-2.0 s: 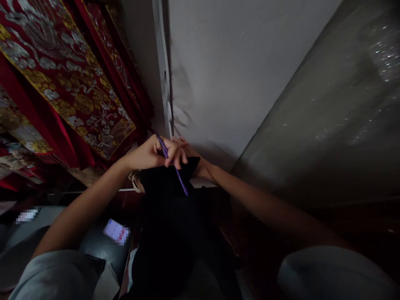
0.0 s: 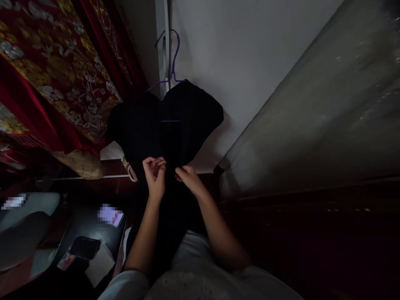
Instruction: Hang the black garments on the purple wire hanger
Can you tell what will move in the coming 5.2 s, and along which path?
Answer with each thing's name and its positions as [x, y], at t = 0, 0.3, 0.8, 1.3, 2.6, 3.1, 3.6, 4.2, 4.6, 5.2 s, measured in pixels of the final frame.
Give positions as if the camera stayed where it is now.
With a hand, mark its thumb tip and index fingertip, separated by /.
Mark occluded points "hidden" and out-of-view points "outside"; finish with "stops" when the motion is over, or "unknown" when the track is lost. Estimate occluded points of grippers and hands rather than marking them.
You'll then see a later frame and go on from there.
black short-sleeved garment: [169, 150] [171, 152] [174, 152] [169, 151] [164, 166] [173, 196] [167, 198] [161, 181] [163, 186] [169, 176]
purple wire hanger: [172, 88] [172, 88] [172, 88] [172, 88] [172, 88] [172, 88] [172, 88] [172, 88] [185, 78] [205, 71]
left hand: [166, 166]/[157, 161] [178, 176]/[178, 167] [184, 172]/[187, 170] [186, 175]/[188, 177] [96, 106]/[111, 111] [150, 150]/[152, 150] unknown
right hand: [174, 169]/[177, 175] [180, 165]/[180, 174] [187, 159]/[190, 175] [185, 123]/[184, 133] [171, 137]/[175, 145] [189, 158]/[191, 156] [191, 149]/[196, 151] [173, 105]/[172, 108] [185, 116]/[185, 117] [198, 121]/[201, 120]

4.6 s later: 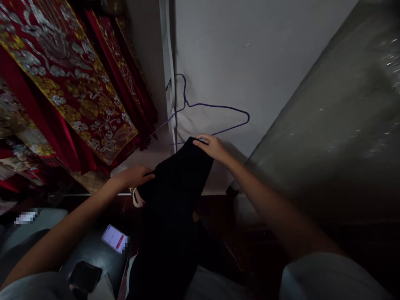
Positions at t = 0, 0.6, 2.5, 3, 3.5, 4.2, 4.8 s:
black short-sleeved garment: [170, 208] [176, 199] [179, 176] [188, 165] [166, 218] [173, 194] [184, 177]
purple wire hanger: [189, 117] [204, 116] [180, 111] [203, 83] [143, 165] [160, 144] [170, 123]
left hand: [156, 175]/[153, 178] [152, 145]/[146, 153] [156, 113]/[153, 119] [167, 104]/[170, 106] [145, 180]/[146, 180] [148, 171]/[145, 162] [175, 172]/[177, 151]
right hand: [192, 140]/[192, 140] [204, 145]/[208, 143] unknown

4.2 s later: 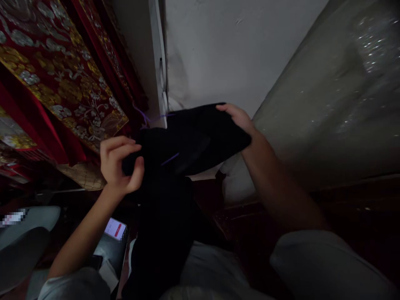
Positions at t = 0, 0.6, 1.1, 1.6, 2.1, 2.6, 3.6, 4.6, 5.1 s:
black short-sleeved garment: [169, 179] [178, 163] [164, 164] [164, 163] [171, 154] [174, 157] [167, 159] [167, 172] [164, 172]
purple wire hanger: [153, 127] [162, 107] [168, 95] stops
left hand: [142, 156]/[139, 146] [169, 159]/[170, 137] [184, 179]/[188, 181] [193, 169]/[200, 165] [183, 175]/[176, 160] [185, 173]/[186, 165] [171, 176]/[170, 172] [171, 106]/[167, 112] [121, 130]/[132, 133]

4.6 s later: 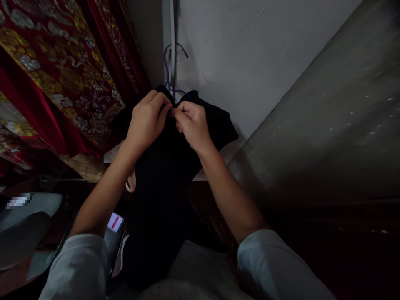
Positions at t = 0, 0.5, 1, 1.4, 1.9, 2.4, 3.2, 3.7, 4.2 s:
black short-sleeved garment: [166, 171] [163, 170] [176, 178] [173, 199] [170, 198] [162, 188] [170, 189] [170, 186] [171, 185]
purple wire hanger: [171, 91] [171, 91] [171, 91] [171, 91] [171, 91] [171, 101] [185, 99] stops
left hand: [176, 102]/[171, 109] [123, 123]/[134, 128] [162, 171]/[161, 173] [165, 151]/[169, 152] [176, 162]/[171, 170] [134, 152]/[129, 153] [147, 129]/[144, 135] [147, 145]/[139, 151] [140, 153]/[142, 154]
right hand: [168, 108]/[173, 119] [172, 138]/[173, 144] [201, 160]/[204, 164] [189, 162]/[192, 153] unknown

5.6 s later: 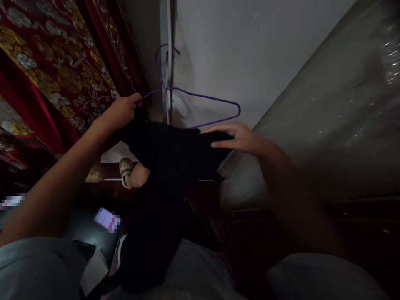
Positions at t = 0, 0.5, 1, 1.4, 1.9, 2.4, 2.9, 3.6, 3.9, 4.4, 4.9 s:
black short-sleeved garment: [168, 183] [176, 170] [176, 169] [174, 158] [159, 204] [149, 209] [163, 169] [154, 166] [163, 149] [161, 165] [168, 159]
purple wire hanger: [175, 102] [169, 91] [168, 92] [162, 78] [122, 100] [150, 139] [181, 76] [160, 109] [185, 81] [178, 98] [178, 98]
left hand: [133, 106]/[140, 106] [142, 105]/[148, 106] [140, 107]/[141, 112] [145, 89]/[140, 99] [139, 99]/[143, 104] [169, 131]/[172, 122] [162, 143]/[171, 132] [180, 177]/[177, 172] [175, 159]/[173, 156] [182, 174]/[174, 158] [174, 175]/[174, 169]
right hand: [207, 145]/[199, 134] [206, 103]/[197, 111] unknown

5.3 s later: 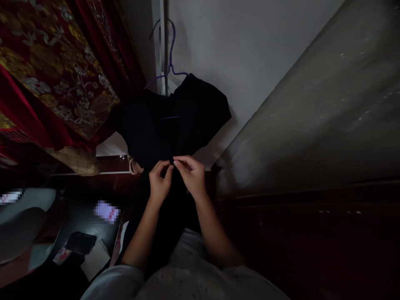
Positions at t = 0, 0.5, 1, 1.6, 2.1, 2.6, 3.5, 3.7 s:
black short-sleeved garment: [168, 152] [165, 154] [164, 152] [161, 160] [158, 159] [163, 179] [165, 192] [158, 181]
left hand: [173, 166]/[174, 164] [168, 166]/[169, 166] [172, 166]/[173, 169] [175, 105]/[173, 98] [135, 55]/[132, 54] [142, 147]/[144, 151] unknown
right hand: [175, 161]/[173, 159] [168, 163]/[171, 172] [179, 117]/[180, 128] [188, 98]/[186, 116] [173, 113]/[176, 125] [189, 148]/[192, 157] [181, 142]/[192, 141] [191, 128]/[194, 130]

